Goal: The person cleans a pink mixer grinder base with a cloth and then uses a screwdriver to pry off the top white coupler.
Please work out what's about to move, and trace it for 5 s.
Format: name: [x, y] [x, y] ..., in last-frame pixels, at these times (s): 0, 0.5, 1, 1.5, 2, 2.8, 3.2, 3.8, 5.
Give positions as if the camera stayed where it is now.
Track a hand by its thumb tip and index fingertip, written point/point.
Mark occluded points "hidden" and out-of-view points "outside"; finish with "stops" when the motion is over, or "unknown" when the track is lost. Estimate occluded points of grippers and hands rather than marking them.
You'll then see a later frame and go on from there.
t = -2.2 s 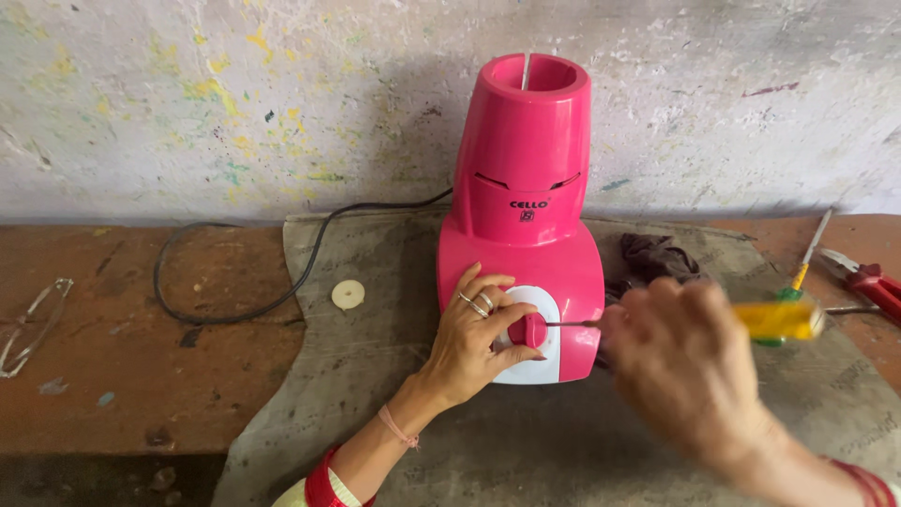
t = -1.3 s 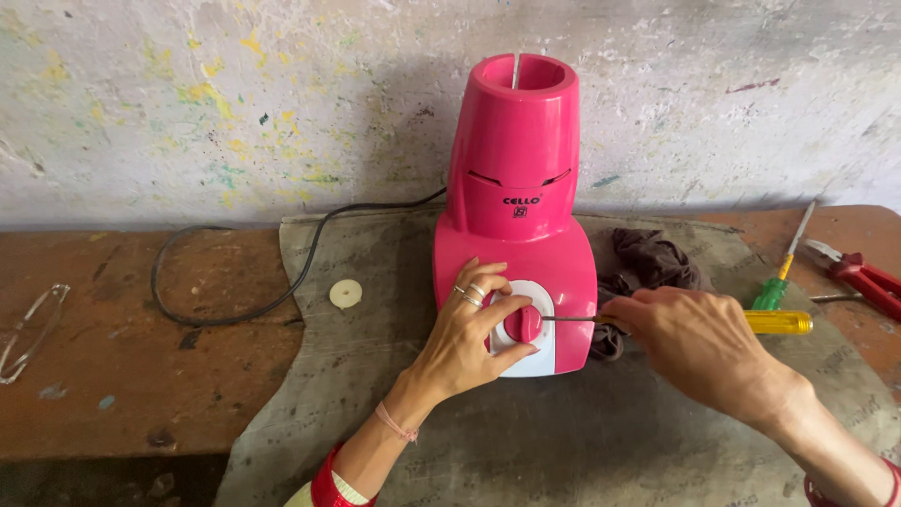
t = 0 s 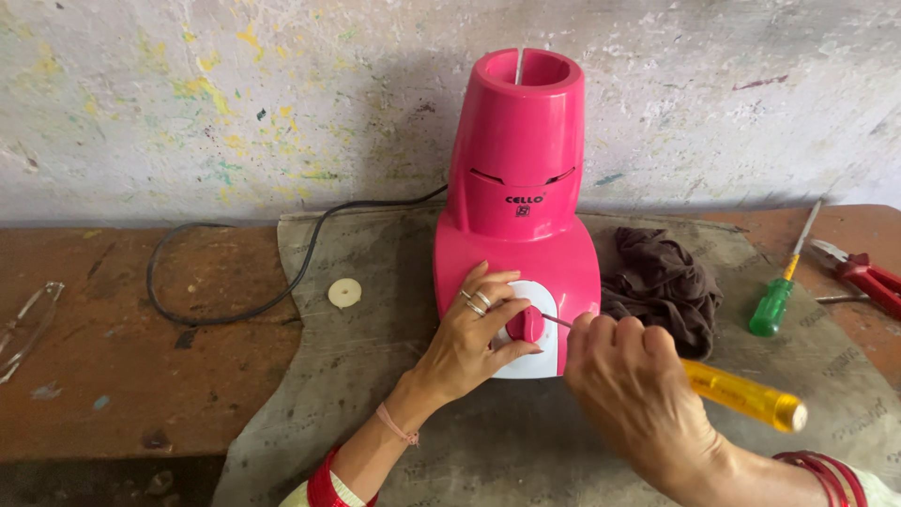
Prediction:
yellow-handled screwdriver: [693, 376] [686, 344] [715, 290] [705, 280] [660, 242] [641, 250] stops
left hand: [535, 353]/[527, 306] [536, 354]/[527, 306] [533, 354]/[526, 307] [531, 345]/[519, 302] [533, 354]/[536, 313] [548, 348]/[515, 314] [542, 339]/[510, 309] [525, 324]/[530, 310] [522, 322]/[500, 340]
right hand: [613, 351]/[615, 359] [595, 355]/[586, 319] [636, 320]/[594, 299] [618, 314]/[581, 295] [637, 225]/[632, 222] [610, 237]/[610, 238] [609, 239]/[608, 238] stops

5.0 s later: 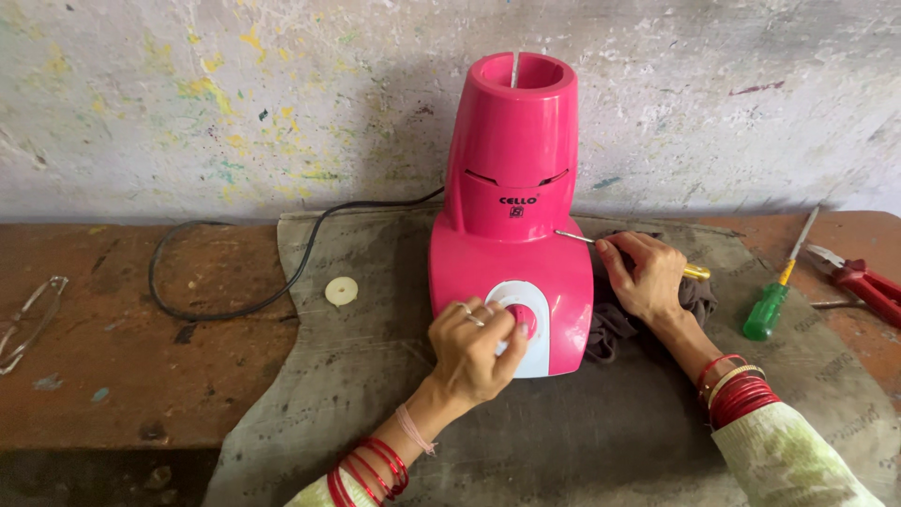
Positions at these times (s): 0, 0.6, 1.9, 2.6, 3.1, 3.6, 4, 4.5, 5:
yellow-handled screwdriver: [638, 253] [650, 287] [667, 258] [610, 251] [586, 261] [593, 289] [736, 304] [661, 276] [634, 287]
left hand: [521, 323]/[499, 340] [528, 338]/[518, 305] [522, 321]/[517, 299] [545, 293]/[548, 294] [542, 290]/[549, 292] [549, 297]/[559, 287] [556, 322]/[555, 293] [419, 176]/[433, 183] [437, 182]/[468, 193]
right hand: [603, 244]/[607, 246] [590, 295]/[595, 290] [598, 305]/[589, 291] [686, 236]/[680, 219] [681, 142]/[642, 174] [710, 244]/[648, 261] [851, 281]/[816, 303] [670, 292]/[683, 281] [612, 273]/[628, 247]

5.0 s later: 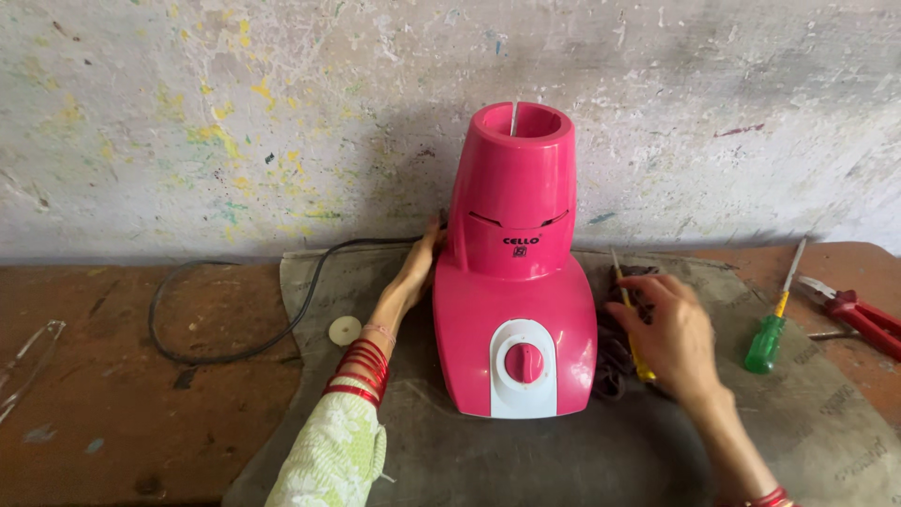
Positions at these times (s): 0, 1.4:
yellow-handled screwdriver: [631, 321] [592, 291]
left hand: [434, 220]/[463, 229] [438, 203]/[443, 214]
right hand: [608, 307]/[623, 281] [566, 439]/[583, 319]

